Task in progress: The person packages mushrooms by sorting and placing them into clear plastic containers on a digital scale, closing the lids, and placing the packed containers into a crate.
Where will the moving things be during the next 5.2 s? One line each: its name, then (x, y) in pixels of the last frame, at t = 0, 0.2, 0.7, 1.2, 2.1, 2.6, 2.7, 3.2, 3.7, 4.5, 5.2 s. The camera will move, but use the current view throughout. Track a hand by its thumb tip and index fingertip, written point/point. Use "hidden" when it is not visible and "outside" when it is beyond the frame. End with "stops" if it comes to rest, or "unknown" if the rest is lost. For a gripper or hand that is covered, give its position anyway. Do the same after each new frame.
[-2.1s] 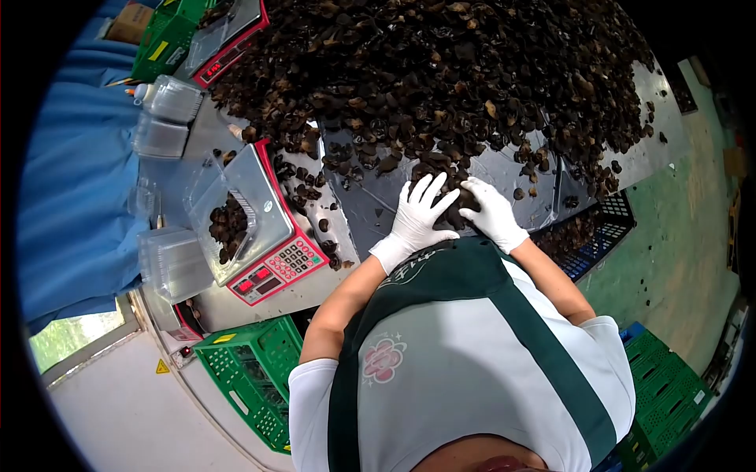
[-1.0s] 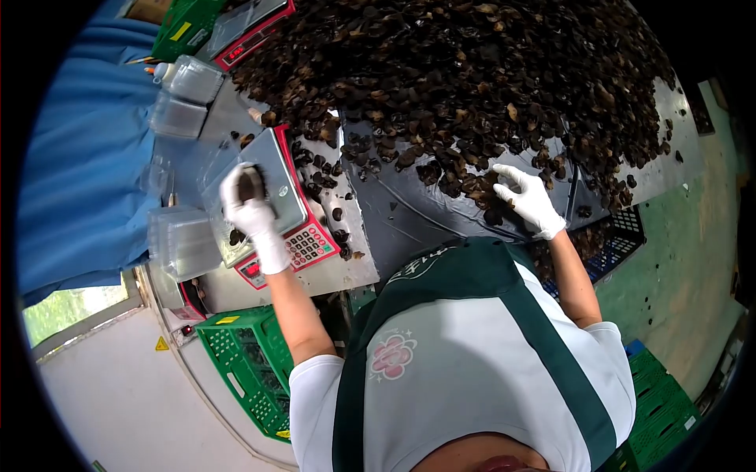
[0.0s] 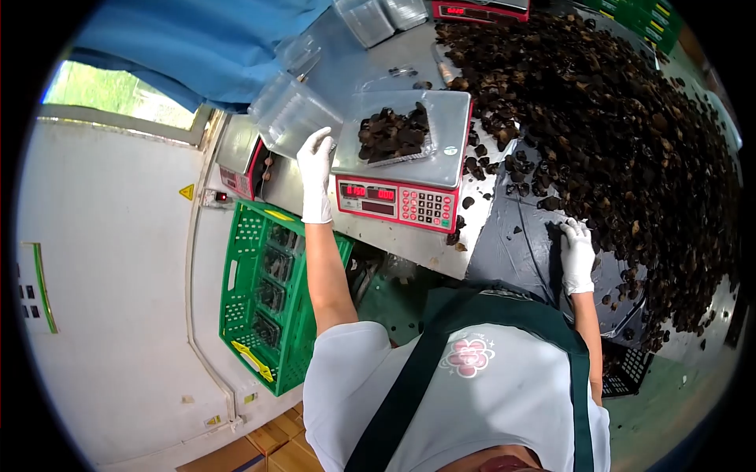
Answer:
small bunch of dark mushrooms: hidden hidden (498, 152) (514, 133) (391, 119) hidden hidden hidden hidden hidden hidden
left hand: (330, 138)/(328, 127) (331, 142)/(331, 133) (337, 129)/(340, 122) (338, 124)/(341, 117) (349, 119)/(352, 110) (344, 119)/(346, 113) (343, 128)/(344, 119) (346, 145)/(345, 131) (348, 143)/(345, 140) (369, 144)/(370, 130) (328, 120)/(339, 112)
right hand: (565, 237)/(563, 226) (582, 232)/(582, 223) (507, 152)/(506, 143) (509, 134)/(521, 118) (393, 135)/(386, 129) (477, 137)/(478, 129) (494, 151)/(496, 147) (502, 169)/(505, 164) (481, 155)/(485, 149) (451, 121)/(454, 115) (423, 90)/(425, 91)

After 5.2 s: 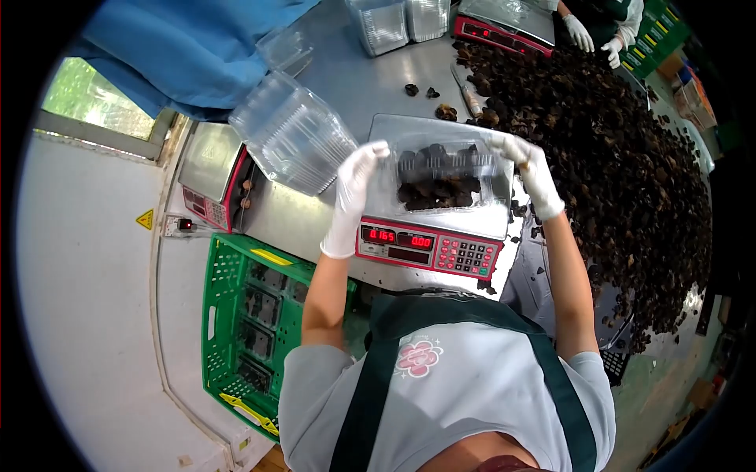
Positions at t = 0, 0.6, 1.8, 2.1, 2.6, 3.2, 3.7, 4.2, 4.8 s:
clear plastic clamshell container: (439, 177) (442, 178) (420, 268) (402, 285) (372, 309) (375, 303) (439, 191) (458, 174) (462, 171)
left hand: (378, 157)/(380, 143) (400, 214)/(398, 205) (359, 248)/(353, 243) (344, 270)/(330, 271) (337, 307)/(307, 304) (345, 312)/(318, 293) (417, 222)/(382, 208) (451, 215)/(449, 164) (459, 213)/(453, 166)
right hand: (505, 142)/(492, 137) (488, 210)/(490, 206) (482, 242)/(480, 244) (457, 251)/(452, 257) (418, 275)/(411, 279) (422, 275)/(418, 278) (486, 215)/(488, 210) (476, 201)/(490, 182) (471, 201)/(501, 180)

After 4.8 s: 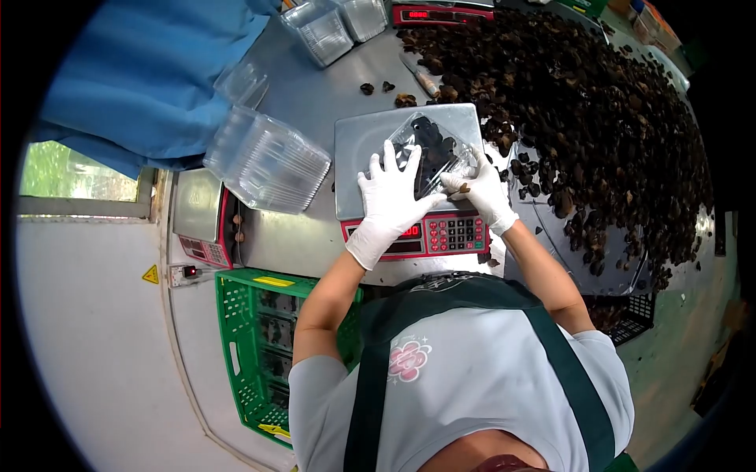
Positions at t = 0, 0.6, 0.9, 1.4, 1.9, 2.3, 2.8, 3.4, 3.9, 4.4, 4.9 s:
clear plastic clamshell container: (428, 151) (432, 149) (427, 148) (425, 150) (402, 171) (407, 156) (395, 153) (398, 157) (388, 158) (389, 165) (404, 167)
left hand: (434, 192)/(415, 148) (430, 185)/(415, 148) (426, 183)/(410, 148) (424, 179)/(408, 144) (337, 112)/(322, 91) (432, 195)/(418, 169) (406, 195)/(405, 178) (397, 174)/(392, 162) (390, 173)/(383, 160) (387, 172)/(377, 160) (408, 176)/(404, 158)
right hand: (442, 177)/(471, 150) (434, 181)/(455, 153) (428, 178)/(453, 153) (435, 164)/(451, 152) (459, 160)/(469, 144) (429, 150)/(418, 138) (427, 153)/(423, 146) (434, 159)/(438, 156) (413, 171)/(416, 160) (443, 183)/(433, 170) (458, 167)/(453, 159)

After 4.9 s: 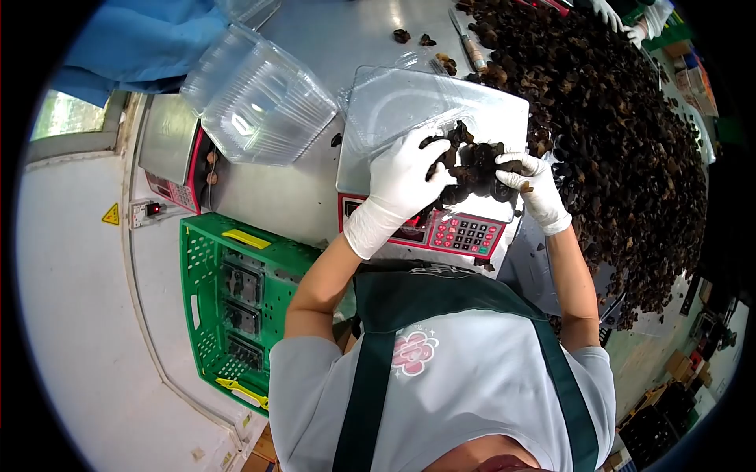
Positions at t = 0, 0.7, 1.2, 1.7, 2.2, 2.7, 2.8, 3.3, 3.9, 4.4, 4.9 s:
clear plastic clamshell container: (452, 169) (445, 169) (440, 165) (435, 166) stops
brown mushroom piece: hidden hidden hidden hidden hidden (493, 134) (503, 130) (505, 140) (494, 155) (479, 163) (479, 163)
left hand: (442, 169)/(444, 145) (427, 143)/(430, 132) (408, 130)/(413, 120) (401, 125)/(406, 111) (409, 134)/(415, 122) (435, 159)/(441, 141) (463, 180)/(477, 147) (474, 174)/(462, 152) (425, 130)/(438, 115) (428, 124)/(441, 109) (440, 137)/(450, 121)
right hand: (498, 173)/(495, 161) (498, 170)/(497, 158) (500, 170)/(500, 152) (467, 173)/(468, 142) (485, 170)/(472, 132) (500, 140)/(498, 140) (508, 134)/(505, 135) (516, 139)/(506, 139) (503, 153)/(500, 156) (498, 159)/(499, 147) (512, 162)/(511, 154)

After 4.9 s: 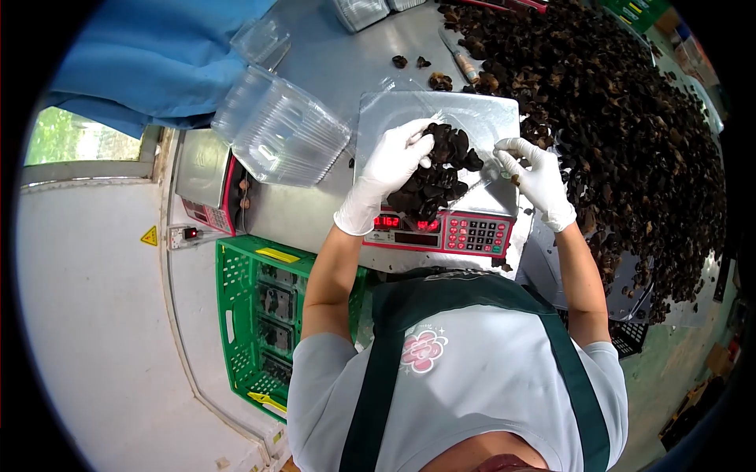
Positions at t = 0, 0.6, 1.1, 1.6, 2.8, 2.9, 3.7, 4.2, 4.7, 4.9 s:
dark mushroom cluster: (442, 142) (453, 148) (460, 150) (464, 152) (446, 146) (446, 146) hidden hidden hidden hidden
left hand: (430, 142)/(439, 128) (440, 145)/(453, 149) (458, 167)/(459, 123) (462, 162)/(466, 144) (351, 142)/(352, 121) (326, 151)/(328, 137) (322, 167)/(325, 154) (362, 166)/(355, 153) (387, 159)/(371, 139) (383, 159)/(371, 141)
right hand: (500, 155)/(499, 148) (459, 170)/(460, 142) (473, 162)/(470, 152) (479, 162)/(475, 154) (587, 256)/(585, 257) (601, 294)/(601, 291) (609, 259)/(612, 255) (559, 212)/(567, 200) (550, 180)/(554, 171) (555, 171)/(556, 164)

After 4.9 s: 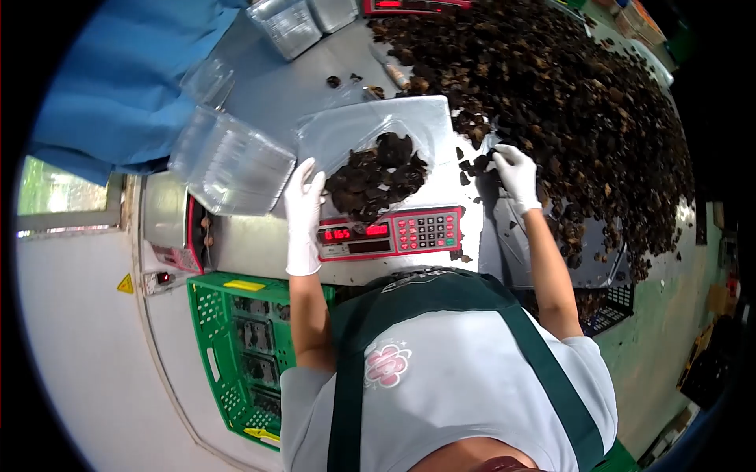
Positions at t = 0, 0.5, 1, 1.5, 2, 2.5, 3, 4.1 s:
small dark mushroom piece: (490, 155) (429, 151) hidden hidden hidden hidden hidden hidden
small dark mushroom piece: hidden hidden (507, 184) (478, 157) (420, 150) hidden hidden hidden
left hand: (323, 174)/(311, 160) (312, 171)/(307, 159) (292, 174)/(291, 165) (291, 175)/(288, 165) (308, 180)/(304, 168) (380, 187)/(333, 161) (364, 165)/(350, 141) (360, 219)/(325, 183)
right hand: (494, 154)/(494, 148) (436, 145)/(427, 139) (593, 274)/(593, 272) (481, 161)/(485, 152) (420, 157)/(414, 137) (412, 124)/(407, 113) (401, 90)/(400, 88) (418, 174)/(424, 144)

